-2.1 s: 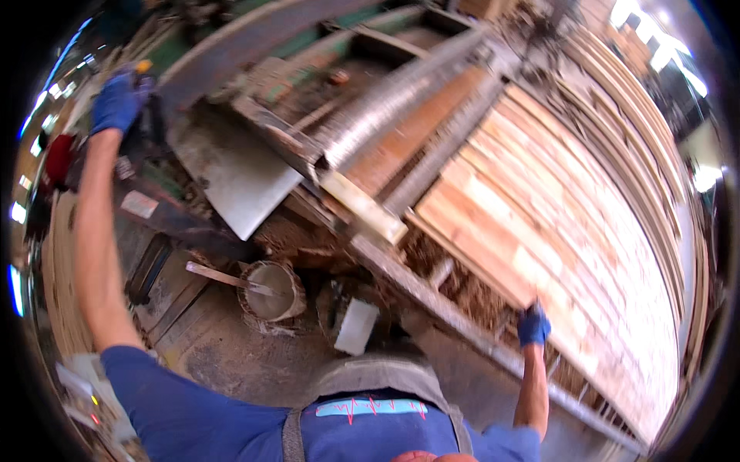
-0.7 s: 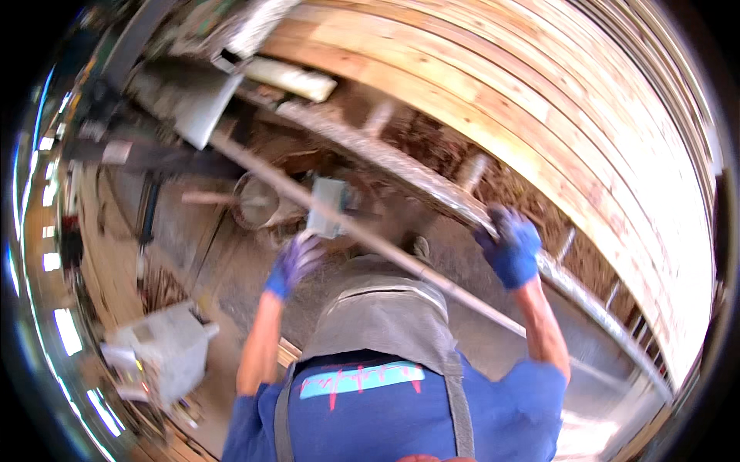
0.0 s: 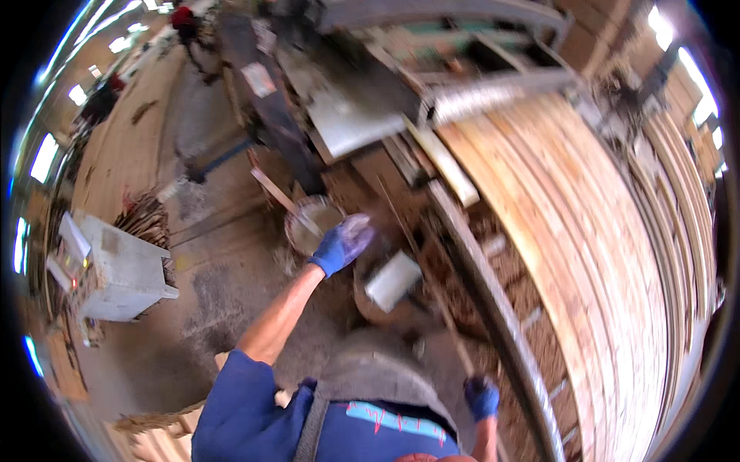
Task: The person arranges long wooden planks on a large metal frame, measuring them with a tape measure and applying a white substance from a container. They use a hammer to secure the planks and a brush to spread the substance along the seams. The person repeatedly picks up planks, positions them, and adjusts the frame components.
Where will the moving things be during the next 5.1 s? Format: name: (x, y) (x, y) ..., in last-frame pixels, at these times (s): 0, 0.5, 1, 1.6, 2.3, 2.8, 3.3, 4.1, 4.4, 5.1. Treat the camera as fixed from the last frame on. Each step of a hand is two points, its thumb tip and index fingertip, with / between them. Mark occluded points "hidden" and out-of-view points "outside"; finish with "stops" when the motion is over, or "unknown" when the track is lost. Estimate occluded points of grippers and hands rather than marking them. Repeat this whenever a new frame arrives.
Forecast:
long thin wooden strip: (456, 335) (456, 335) (456, 335) hidden hidden (527, 417) outside outside outside outside
left hand: (368, 227)/(364, 214) (287, 2)/outside unknown
right hand: (467, 381)/(469, 382) (411, 416)/(414, 418) (383, 415)/(375, 416) (455, 395)/(449, 396) (458, 410)/(461, 408) (479, 415)/(482, 414) (490, 440)/(489, 439) outside outside (557, 453)/(554, 448)

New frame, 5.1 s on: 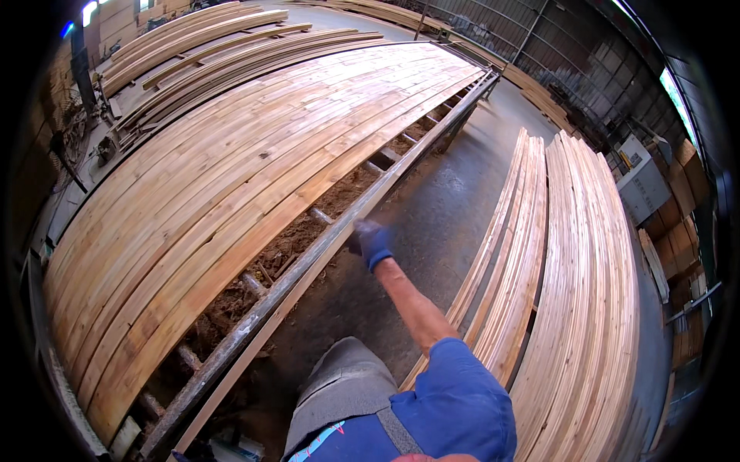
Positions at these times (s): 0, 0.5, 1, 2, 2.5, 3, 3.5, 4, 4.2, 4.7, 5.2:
long thin wooden strip: (353, 225) (260, 309) (231, 301) (234, 270) (272, 237) (276, 238) (229, 290) (210, 296) (212, 299) (213, 303) (206, 293)
left hand: (195, 413)/(210, 406) (153, 423)/(163, 414) (156, 400)/(163, 398) (146, 410)/(151, 400) (136, 414)/(145, 407) (140, 404)/(147, 398) (157, 385)/(165, 384) (154, 377)/(156, 374) (156, 377)/(159, 374) (152, 361)/(164, 362) (205, 438)/(204, 438)
right hand: (351, 220)/(346, 225) (342, 216)/(336, 220) (275, 250)/(270, 255) (218, 294)/(218, 306) (210, 297)/(213, 306) (227, 280)/(226, 286) (252, 289)/(259, 285) (249, 278)/(253, 269) (250, 277)/(253, 268) (242, 266)/(247, 255) (227, 267)/(230, 255)

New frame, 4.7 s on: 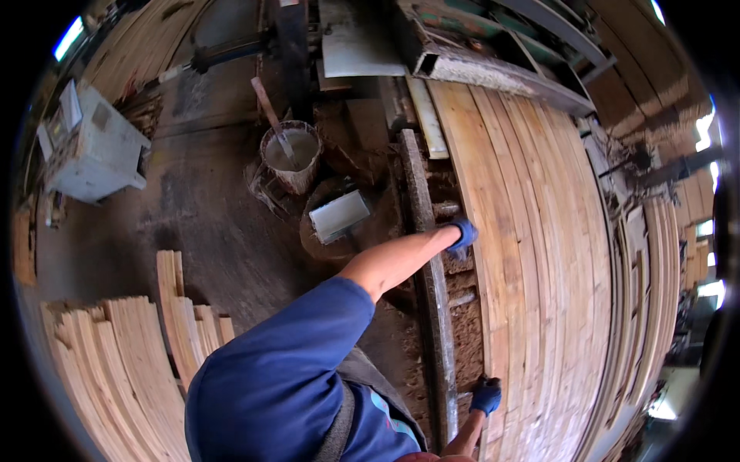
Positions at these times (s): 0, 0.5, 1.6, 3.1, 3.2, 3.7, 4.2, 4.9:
long thin wooden strip: (487, 364) (492, 346) (485, 309) (479, 281) (478, 280) (471, 278) hidden hidden
left hand: (480, 240)/(471, 249) (403, 262)/(403, 259) outside (189, 151)/(191, 138) (166, 209)/(166, 203) (153, 263)/(155, 266) (135, 140)/(139, 137) (129, 119)/(130, 122)
right hand: (482, 379)/(486, 387) (492, 368)/(497, 377) (483, 319)/(488, 331) (475, 217)/(480, 232) (481, 250)/(492, 263) (465, 218)/(467, 226) (186, 101)/(193, 97) (152, 69)/(157, 69)

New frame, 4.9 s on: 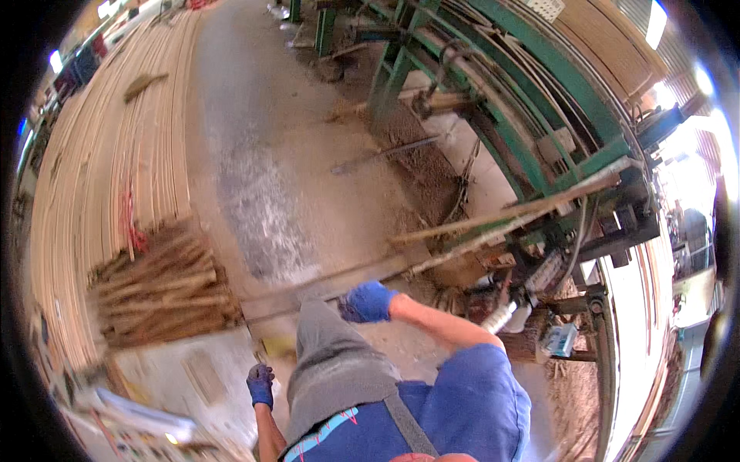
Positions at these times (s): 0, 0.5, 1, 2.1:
left hand: (262, 366)/(267, 368) (175, 260)/(187, 260) (164, 123)/(167, 123) (180, 25)/(181, 27)
right hand: (347, 314)/(356, 309) (237, 127)/(240, 129) (273, 109)/(274, 112) (236, 23)/(237, 25)

